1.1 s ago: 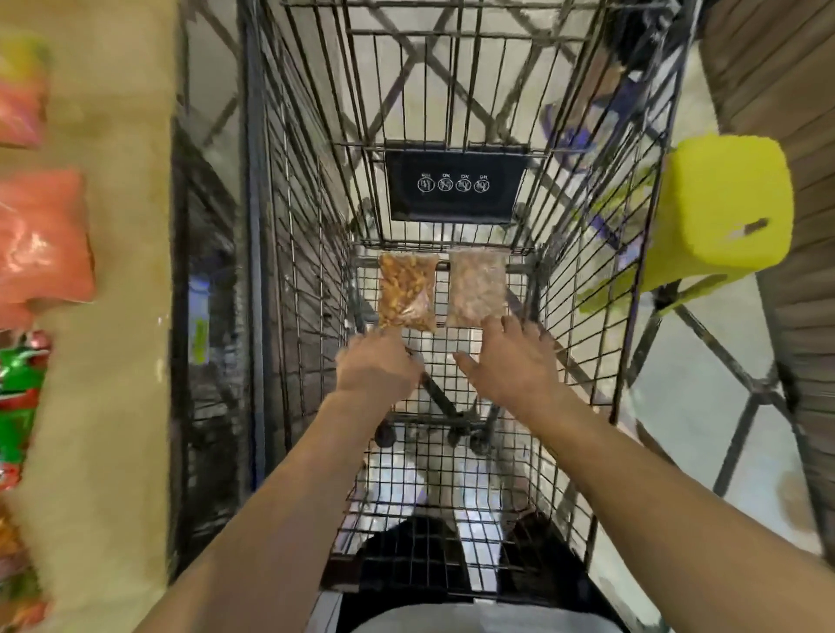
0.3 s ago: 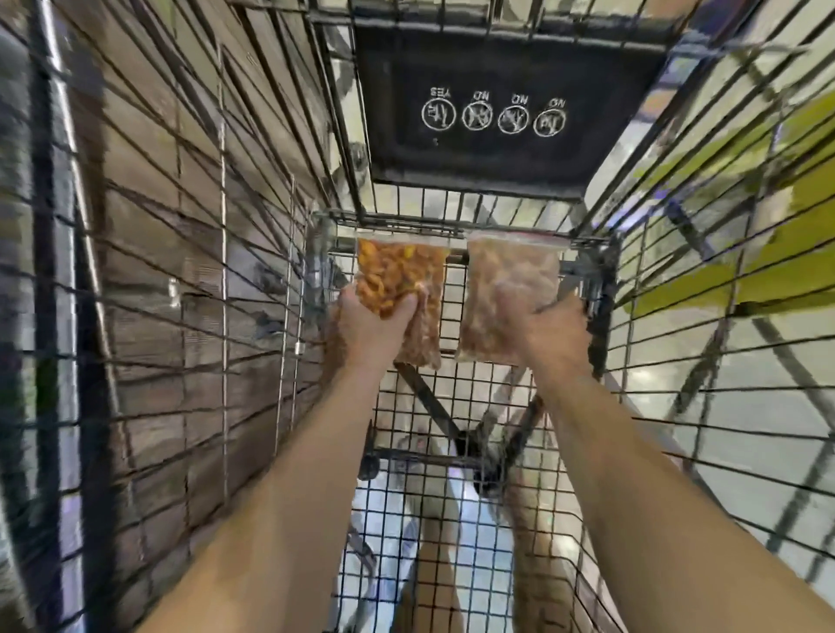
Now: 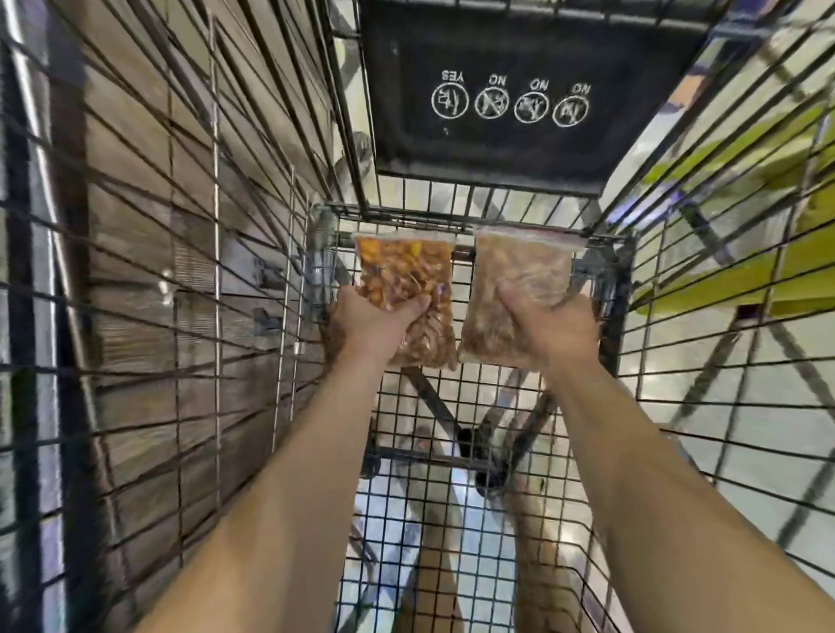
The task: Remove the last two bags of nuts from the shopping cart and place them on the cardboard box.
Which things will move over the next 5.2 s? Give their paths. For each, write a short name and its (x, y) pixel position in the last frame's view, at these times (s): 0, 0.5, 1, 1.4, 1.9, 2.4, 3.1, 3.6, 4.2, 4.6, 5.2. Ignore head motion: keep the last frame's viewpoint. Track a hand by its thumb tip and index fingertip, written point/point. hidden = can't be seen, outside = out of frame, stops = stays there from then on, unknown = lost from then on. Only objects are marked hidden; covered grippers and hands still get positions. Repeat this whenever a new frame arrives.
clear bag of golden-brown nuts: (404, 299) (384, 310) (340, 437) hidden hidden hidden hidden hidden hidden hidden hidden
clear bag of pale beige nuts: (518, 298) (514, 300) (549, 417) hidden hidden hidden hidden hidden hidden hidden hidden
left hand: (442, 290)/(381, 290) (406, 316)/(370, 305) (379, 440)/(322, 410) unknown
right hand: (498, 279)/(530, 299) (486, 296)/(510, 302) (512, 415)/(537, 394) unknown

